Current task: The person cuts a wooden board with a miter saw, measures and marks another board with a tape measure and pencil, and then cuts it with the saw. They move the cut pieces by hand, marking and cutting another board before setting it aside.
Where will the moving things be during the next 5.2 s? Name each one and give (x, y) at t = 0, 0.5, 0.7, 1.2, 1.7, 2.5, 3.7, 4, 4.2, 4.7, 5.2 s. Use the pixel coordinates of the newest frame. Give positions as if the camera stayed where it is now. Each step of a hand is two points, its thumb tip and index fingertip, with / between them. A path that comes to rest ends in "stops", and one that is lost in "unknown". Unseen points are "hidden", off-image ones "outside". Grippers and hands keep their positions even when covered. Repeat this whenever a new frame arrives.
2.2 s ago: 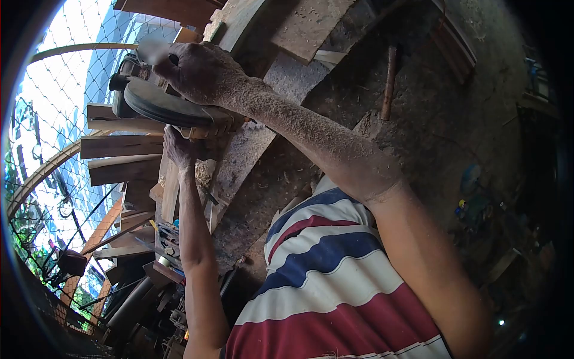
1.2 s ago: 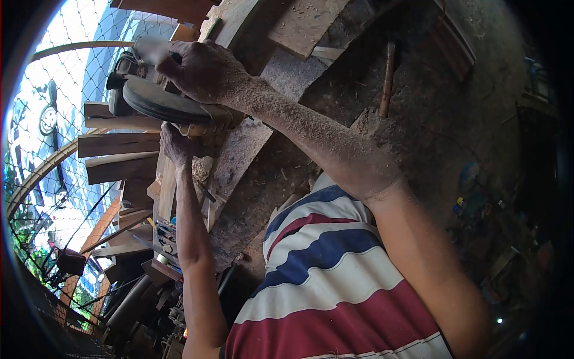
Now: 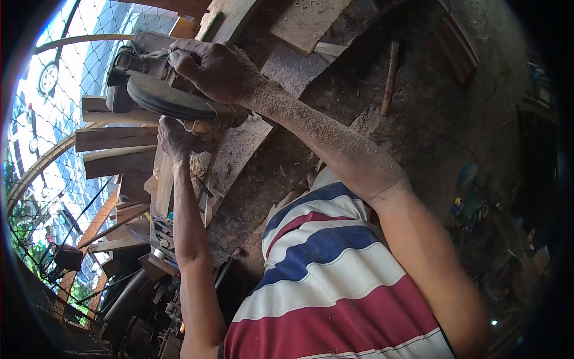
miter saw: (168, 88) (170, 88) (170, 88) (171, 89) (177, 88) (131, 98) stops
short pale wooden board: (235, 18) (235, 18) (235, 18) (235, 18) (235, 18) (229, 23) (274, 198) (275, 195) (276, 194) (270, 197) (270, 196)
thick pale wooden board: (166, 171) (165, 172) (165, 172) (165, 173) (163, 170) (171, 156) (265, 216) (266, 211) stops
left hand: (181, 125)/(172, 118) (178, 122)/(171, 115) (179, 122)/(171, 115) (184, 124)/(171, 114) (190, 123)/(166, 113) (186, 163)/(163, 157) (270, 210)/(257, 199) (270, 211)/(257, 200) (273, 208)/(260, 196) (271, 207)/(259, 197) (269, 213)/(254, 200)
right hand: (171, 61)/(181, 54) (179, 61)/(184, 55) (181, 61)/(184, 56) (182, 61)/(184, 50) (204, 65)/(203, 50) (247, 3)/outside (291, 183)/(280, 165) (302, 157)/(310, 138) (307, 153)/(310, 138) (305, 155)/(304, 144) (307, 153)/(305, 143)

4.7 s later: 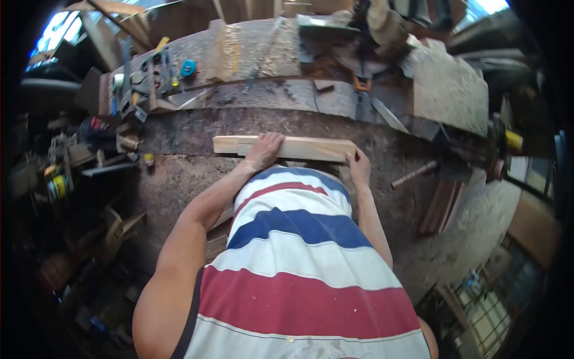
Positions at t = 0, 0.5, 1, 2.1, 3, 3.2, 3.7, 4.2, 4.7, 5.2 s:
short pale wooden board: (296, 147) (295, 147) (293, 147) (275, 150) (284, 148) (282, 147) (247, 82) (262, 48) stops
thick pale wooden board: (283, 149) (280, 148) (276, 147) (254, 150) (260, 145) (257, 145) (283, 145) (285, 149) (201, 109) (265, 59)
yellow pencil: (236, 58) (236, 58) (236, 58) (225, 142) (240, 64) (240, 58) stops
left hand: (276, 154)/(283, 138) (269, 157)/(277, 135) (268, 149)/(273, 138) (268, 142)/(269, 137) (269, 147)/(272, 138) (269, 151)/(272, 139) (242, 118)/(227, 106) (238, 86)/(229, 90) (205, 101)/(207, 93) (247, 89)/(243, 67)
right hand: (348, 152)/(352, 146) (347, 153)/(350, 146) (349, 154)/(355, 144) (227, 140)/(233, 139) (236, 59)/(249, 62) (247, 66)/(257, 67) (348, 178)/(356, 170) (306, 155)/(305, 143) (247, 144)/(250, 116) (303, 102)/(312, 94)

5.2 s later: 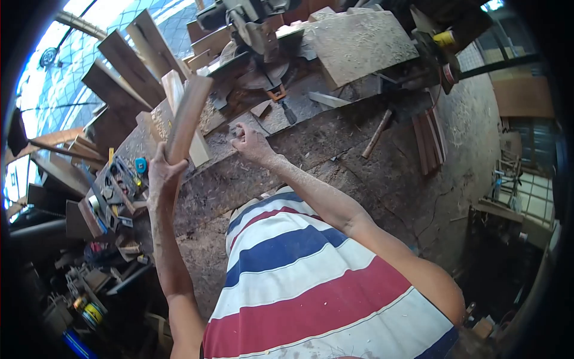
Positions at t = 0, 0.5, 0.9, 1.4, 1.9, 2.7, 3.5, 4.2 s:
miter saw: (253, 22) (253, 22) (253, 22) (253, 22) (260, 22) (264, 34) stops
thick pale wooden board: (183, 130) (220, 91) (218, 86) (220, 82) (212, 88) (201, 93) stops
left hand: (184, 161)/(173, 146) (228, 100)/(220, 84) (210, 109)/(191, 96) (212, 99)/(197, 89) stops
right hand: (235, 142)/(240, 130) (287, 76)/(296, 70) (279, 52)/(283, 57) outside outside outside/(287, 0) outside/(289, 0) outside

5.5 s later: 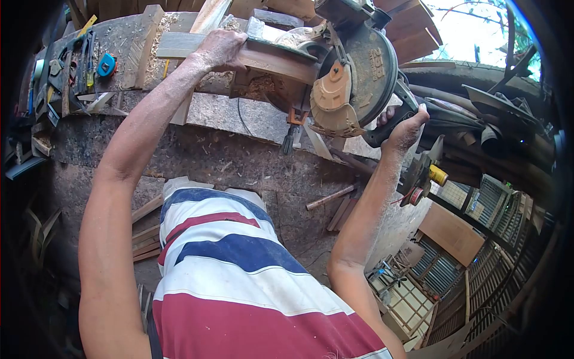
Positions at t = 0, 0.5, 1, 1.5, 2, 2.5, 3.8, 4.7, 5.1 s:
miter saw: (355, 77) (354, 78) (353, 79) (350, 81) (348, 81) (352, 79) (344, 89) (361, 66) (373, 51)
thick pale wooden board: (242, 55) (244, 55) (248, 57) (251, 56) (251, 55) (250, 55) (253, 58) (272, 88) (212, 205)
left hand: (241, 66)/(236, 42) (243, 66)/(237, 42) (242, 66)/(237, 41) (242, 67)/(237, 41) (242, 66)/(237, 41) (242, 66)/(238, 38) (243, 66)/(238, 40) (236, 87)/(226, 65) (181, 209)/(163, 208)
right hand: (427, 108)/(402, 93) (423, 112)/(396, 104) (421, 112)/(393, 111) (416, 118)/(390, 111) (412, 119)/(389, 111) (416, 116)/(390, 111) (398, 127)/(375, 123) (454, 84)/(435, 79) (337, 100)/(348, 87)

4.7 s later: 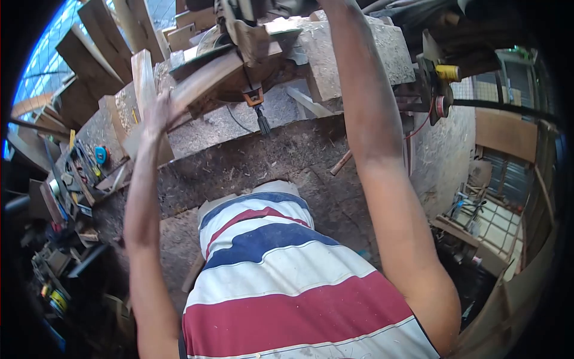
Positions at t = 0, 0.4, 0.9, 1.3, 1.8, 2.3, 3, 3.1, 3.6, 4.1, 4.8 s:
miter saw: (247, 22) (243, 5) stops
short pale wooden board: (148, 101) (148, 101) (148, 101) (148, 101) (148, 101) (148, 101) (148, 101) (148, 101) (148, 101) (138, 117) (144, 111)
thick pale wooden board: (184, 97) (192, 211) (191, 230) (179, 243) (197, 271) (135, 251) (387, 111) (379, 105) (388, 54) (377, 57) (377, 57)
small wooden block: (272, 48) (278, 50) (270, 60) (244, 70) (211, 188) hidden hidden hidden hidden hidden hidden
left hand: (186, 110)/(169, 101) (201, 226)/(188, 232) (203, 241)/(192, 248) (191, 252)/(186, 259) (210, 272)/(212, 277) (156, 258)/(150, 264) (301, 183)/(301, 146) (261, 178)/(256, 151) (162, 179)/(151, 182) (144, 138)/(139, 148) (163, 144)/(147, 147)
right hand: outside (276, 61)/(278, 44) (280, 67)/(287, 47) (261, 75)/(276, 52) (236, 176)/(249, 165) (174, 206)/(165, 181) (352, 142)/(370, 134) (357, 123)/(373, 122) (379, 64)/(396, 65) (216, 156)/(216, 153) (156, 120)/(167, 114)

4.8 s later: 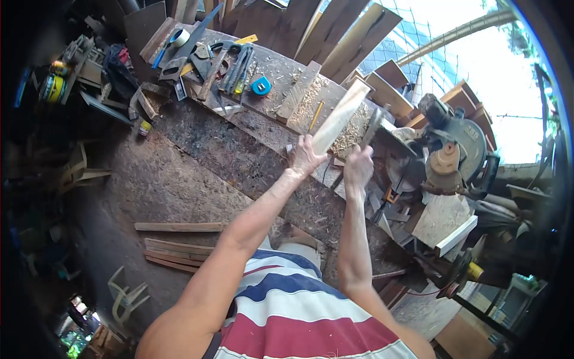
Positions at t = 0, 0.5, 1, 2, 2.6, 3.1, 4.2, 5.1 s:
long wooden plank: (181, 227) (181, 227) (181, 227) (182, 227) (212, 262) (208, 238) (328, 205) (337, 137)
long metal ruler: (370, 132) (290, 64) (284, 76) stops
left hand: (326, 155)/(310, 139) (235, 221)/(229, 221) (277, 330)/(273, 329) (241, 272)/(240, 271) (194, 256)/(208, 246) (199, 249)/(210, 242) (292, 215)/(272, 219) (323, 138)/(339, 115)
right hand: (353, 143)/(356, 146) (282, 81)/(289, 79) (262, 246)/(261, 244) (216, 234)/(212, 221) (235, 281)/(235, 289) (339, 273)/(339, 274) (398, 226)/(402, 214) (406, 195)/(408, 190)

